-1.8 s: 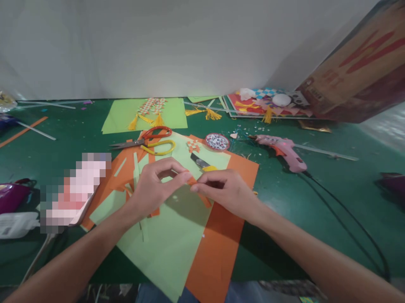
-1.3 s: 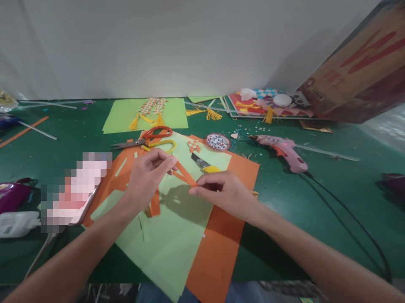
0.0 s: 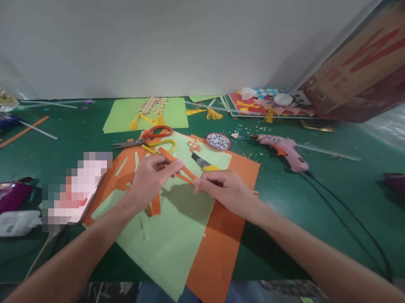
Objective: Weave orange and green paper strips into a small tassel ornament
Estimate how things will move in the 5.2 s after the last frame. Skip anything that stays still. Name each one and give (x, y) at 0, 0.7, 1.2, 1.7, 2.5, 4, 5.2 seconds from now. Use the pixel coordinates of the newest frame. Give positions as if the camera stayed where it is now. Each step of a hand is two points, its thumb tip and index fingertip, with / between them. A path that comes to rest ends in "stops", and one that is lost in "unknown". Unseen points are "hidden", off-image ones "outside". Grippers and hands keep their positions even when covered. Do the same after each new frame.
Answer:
folded orange paper strip: (179, 167) (180, 168) (180, 168) (181, 167) (181, 180) (186, 157) (186, 157)
folded orange paper strip: hidden hidden hidden hidden hidden (198, 146) (169, 146)
left hand: (183, 161)/(179, 174) (182, 158)/(177, 171) (180, 157)/(178, 171) (173, 150)/(179, 164) (155, 136)/(161, 150) (180, 165)/(187, 163) (170, 154)/(169, 158)
right hand: (190, 179)/(197, 198) (194, 177)/(197, 194) (196, 178)/(198, 195) (201, 181)/(204, 197) (206, 193)/(213, 203) (212, 160)/(224, 173) (191, 200)/(181, 201)

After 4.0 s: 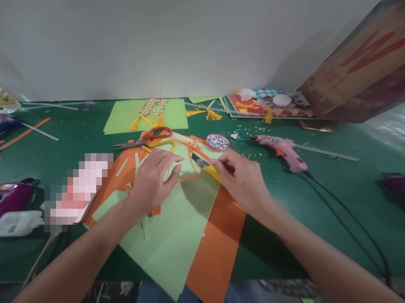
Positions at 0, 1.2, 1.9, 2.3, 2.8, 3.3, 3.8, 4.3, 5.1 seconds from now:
folded orange paper strip: (197, 146) (169, 147) (203, 165) (201, 169) (201, 168) (205, 173) (204, 170) (204, 172) (199, 174)
left hand: (179, 165)/(186, 163) (169, 155)/(169, 159) (187, 171)/(187, 173) (189, 175)/(195, 175) (190, 175)/(194, 176) (194, 177)/(196, 188) (199, 185)/(199, 199) (198, 183)/(199, 191) (201, 184)/(199, 197)
right hand: (212, 161)/(223, 173) (190, 200)/(180, 201) (198, 175)/(196, 180) (202, 167)/(207, 168) (204, 163)/(208, 166) (201, 168)/(210, 162) (198, 175)/(200, 158) (206, 167)/(204, 150) (200, 171)/(204, 182)

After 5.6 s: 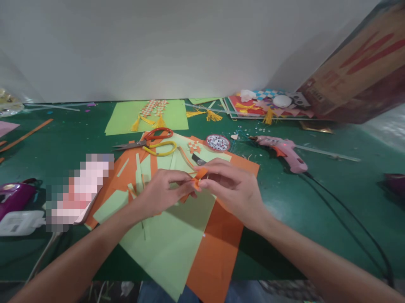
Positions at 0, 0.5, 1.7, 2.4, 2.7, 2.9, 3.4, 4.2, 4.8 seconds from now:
folded orange paper strip: (197, 180) (192, 188) (189, 204) (191, 208) (192, 208) (194, 208) (194, 207) (192, 207) (193, 199)
left hand: (201, 184)/(196, 197) (203, 186)/(197, 199) (202, 185)/(198, 195) (203, 189)/(202, 198) (206, 189)/(204, 198) (205, 189)/(204, 197) (205, 191)/(202, 197) (205, 193)/(204, 200) (203, 188)/(202, 206)
right hand: (196, 180)/(195, 177) (199, 174)/(195, 180) (198, 183)/(190, 179) (199, 183)/(186, 183) (200, 183)/(187, 183) (200, 183)/(194, 185) (199, 183)/(189, 188) (199, 182)/(193, 186) (198, 172)/(202, 185)

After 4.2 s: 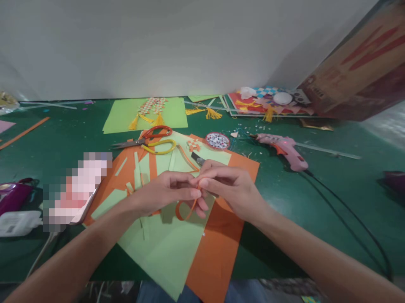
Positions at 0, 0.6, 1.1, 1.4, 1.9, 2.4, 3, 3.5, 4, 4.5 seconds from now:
folded orange paper strip: (192, 207) (192, 199) (196, 189) (197, 184) (197, 186) (192, 197) (199, 182) (206, 173) (205, 175) (207, 177)
left hand: (205, 193)/(204, 199) (203, 187)/(202, 205) (202, 185)/(199, 208) (204, 184)/(199, 208) (202, 186)/(198, 208) (200, 183)/(197, 205) (200, 187)/(196, 210) (201, 187)/(197, 210) (200, 191)/(204, 214) (202, 196)/(212, 216)
right hand: (198, 182)/(192, 185) (198, 171)/(201, 184) (201, 168)/(206, 181) (200, 168)/(203, 179) (200, 166)/(206, 180) (194, 173)/(205, 187) (201, 165)/(215, 180) (212, 155)/(224, 172) (214, 155)/(227, 172) (213, 155)/(223, 170)

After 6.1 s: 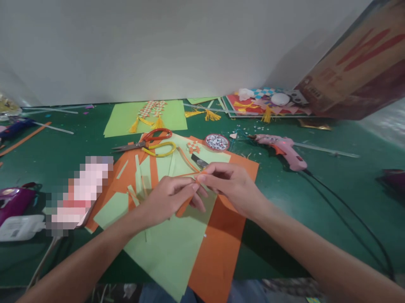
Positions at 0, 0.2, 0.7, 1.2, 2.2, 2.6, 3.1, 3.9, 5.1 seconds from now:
folded orange paper strip: (189, 198) (201, 179) (204, 175) (204, 176) (212, 164) (214, 165) (196, 174) stops
left hand: (199, 184)/(203, 203) (199, 186)/(203, 203) (204, 189)/(201, 204) (201, 185)/(200, 205) (200, 182)/(202, 202) (155, 141)/(171, 162) (155, 143)/(160, 150) (171, 161)/(177, 161) (199, 186)/(199, 195)
right hand: (196, 174)/(205, 186) (203, 165)/(214, 178) (214, 155)/(227, 169) (203, 166)/(209, 175) (202, 165)/(224, 182) (203, 164)/(222, 179) (200, 177)/(197, 152) (181, 222)/(175, 225) (212, 161)/(214, 164)

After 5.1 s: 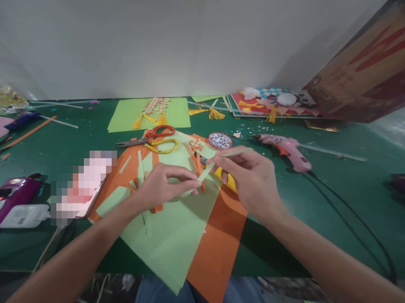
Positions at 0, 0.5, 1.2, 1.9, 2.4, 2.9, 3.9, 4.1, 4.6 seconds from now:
light green paper strip: (209, 168) (229, 153) (204, 159) (202, 166) (200, 164) (204, 163) (207, 165) stops
left hand: (200, 182)/(200, 190) (200, 182)/(198, 192) (196, 174)/(197, 173) (199, 183)/(201, 172) (199, 185)/(199, 156) (201, 178)/(190, 168) (204, 185)/(192, 186) (204, 186)/(194, 187) (203, 188)/(196, 189)
right hand: (214, 158)/(217, 160) (243, 137)/(244, 142) (204, 167)/(209, 167) (194, 173)/(205, 181) (190, 176)/(203, 178) (198, 174)/(208, 181) (197, 178)/(205, 184) (197, 179)/(206, 185) (196, 180)/(208, 183)

